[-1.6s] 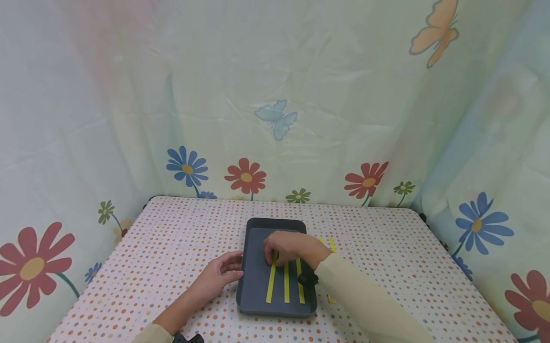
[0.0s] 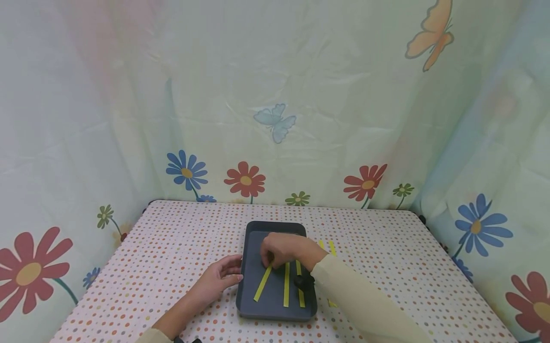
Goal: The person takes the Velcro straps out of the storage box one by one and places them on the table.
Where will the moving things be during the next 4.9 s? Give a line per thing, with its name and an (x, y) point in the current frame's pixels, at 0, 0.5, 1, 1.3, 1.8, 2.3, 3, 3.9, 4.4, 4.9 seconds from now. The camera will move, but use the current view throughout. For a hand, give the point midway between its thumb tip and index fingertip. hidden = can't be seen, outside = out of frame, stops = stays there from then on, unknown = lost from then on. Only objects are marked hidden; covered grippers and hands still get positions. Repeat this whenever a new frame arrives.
yellow Velcro strap: (268, 271) (266, 266) (269, 260) (273, 252) (275, 249) (281, 247) (289, 244) (302, 243) (309, 244) (317, 248)
right hand: (283, 267) (281, 266) (282, 260) (286, 254) (284, 248) (287, 245) (299, 239) (313, 235) (320, 236) (329, 241)

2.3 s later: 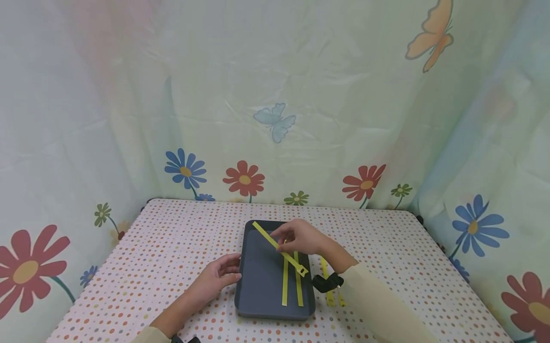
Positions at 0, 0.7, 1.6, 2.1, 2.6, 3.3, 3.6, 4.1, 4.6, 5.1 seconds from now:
yellow Velcro strap: (279, 247) (288, 243) (299, 242) (305, 243) (314, 247) (328, 256) (334, 259) (342, 261) (346, 265) (347, 269)
right hand: (285, 245) (298, 238) (312, 234) (318, 236) (327, 240) (340, 248) (347, 249) (354, 252) (358, 258) (359, 262)

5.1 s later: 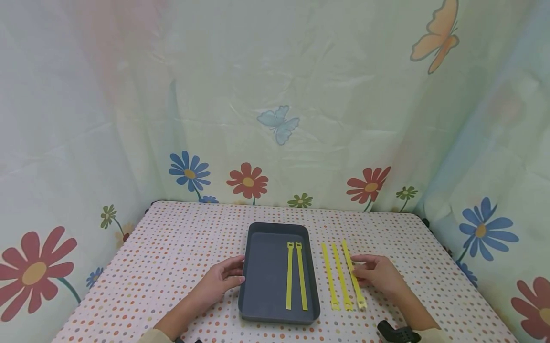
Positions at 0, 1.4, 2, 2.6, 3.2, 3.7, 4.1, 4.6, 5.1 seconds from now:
yellow Velcro strap: (353, 272) (354, 275) (348, 254) stops
right hand: (364, 265) (367, 271) (361, 260) (335, 251) (313, 254) (304, 255) (301, 266) (300, 272) (301, 272)

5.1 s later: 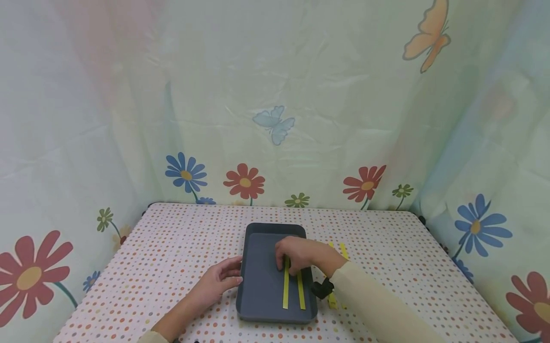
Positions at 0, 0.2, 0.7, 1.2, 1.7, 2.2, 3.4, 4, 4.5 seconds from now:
yellow Velcro strap: (286, 274) (285, 274) (283, 273) (281, 272) (278, 272) (275, 271) (273, 267) (273, 261) (272, 259)
right hand: (298, 271) (298, 271) (297, 271) (295, 269) (291, 268) (289, 268) (287, 267) (287, 262) (285, 261)

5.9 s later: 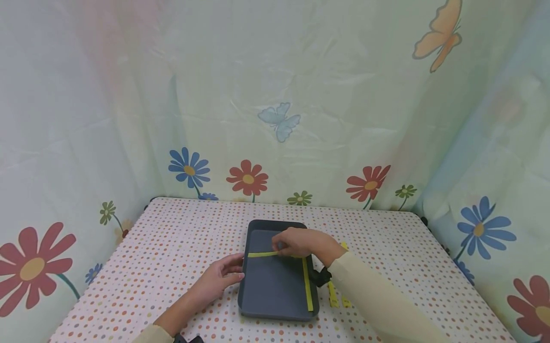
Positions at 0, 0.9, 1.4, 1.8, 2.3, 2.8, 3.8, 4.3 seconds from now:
yellow Velcro strap: (277, 253) (275, 244) (276, 236) (281, 238) (284, 237) (290, 234) (308, 237) (321, 241)
right hand: (290, 255) (287, 248) (288, 239) (288, 238) (292, 234) (299, 228) (319, 226) (332, 228)

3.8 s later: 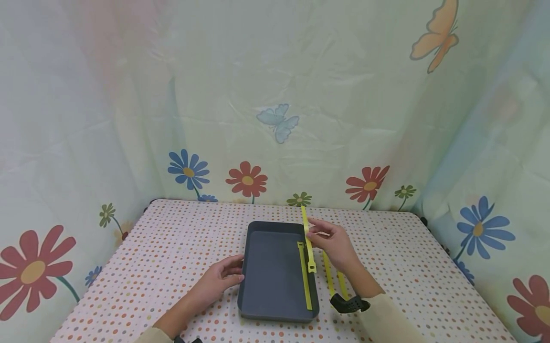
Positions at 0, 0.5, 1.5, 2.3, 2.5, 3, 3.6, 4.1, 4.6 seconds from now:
yellow Velcro strap: (308, 238) (320, 242) (352, 257) (365, 267) (366, 271) stops
right hand: (319, 227) (331, 229) (364, 243) (377, 257) (377, 261) (377, 264) (379, 267) stops

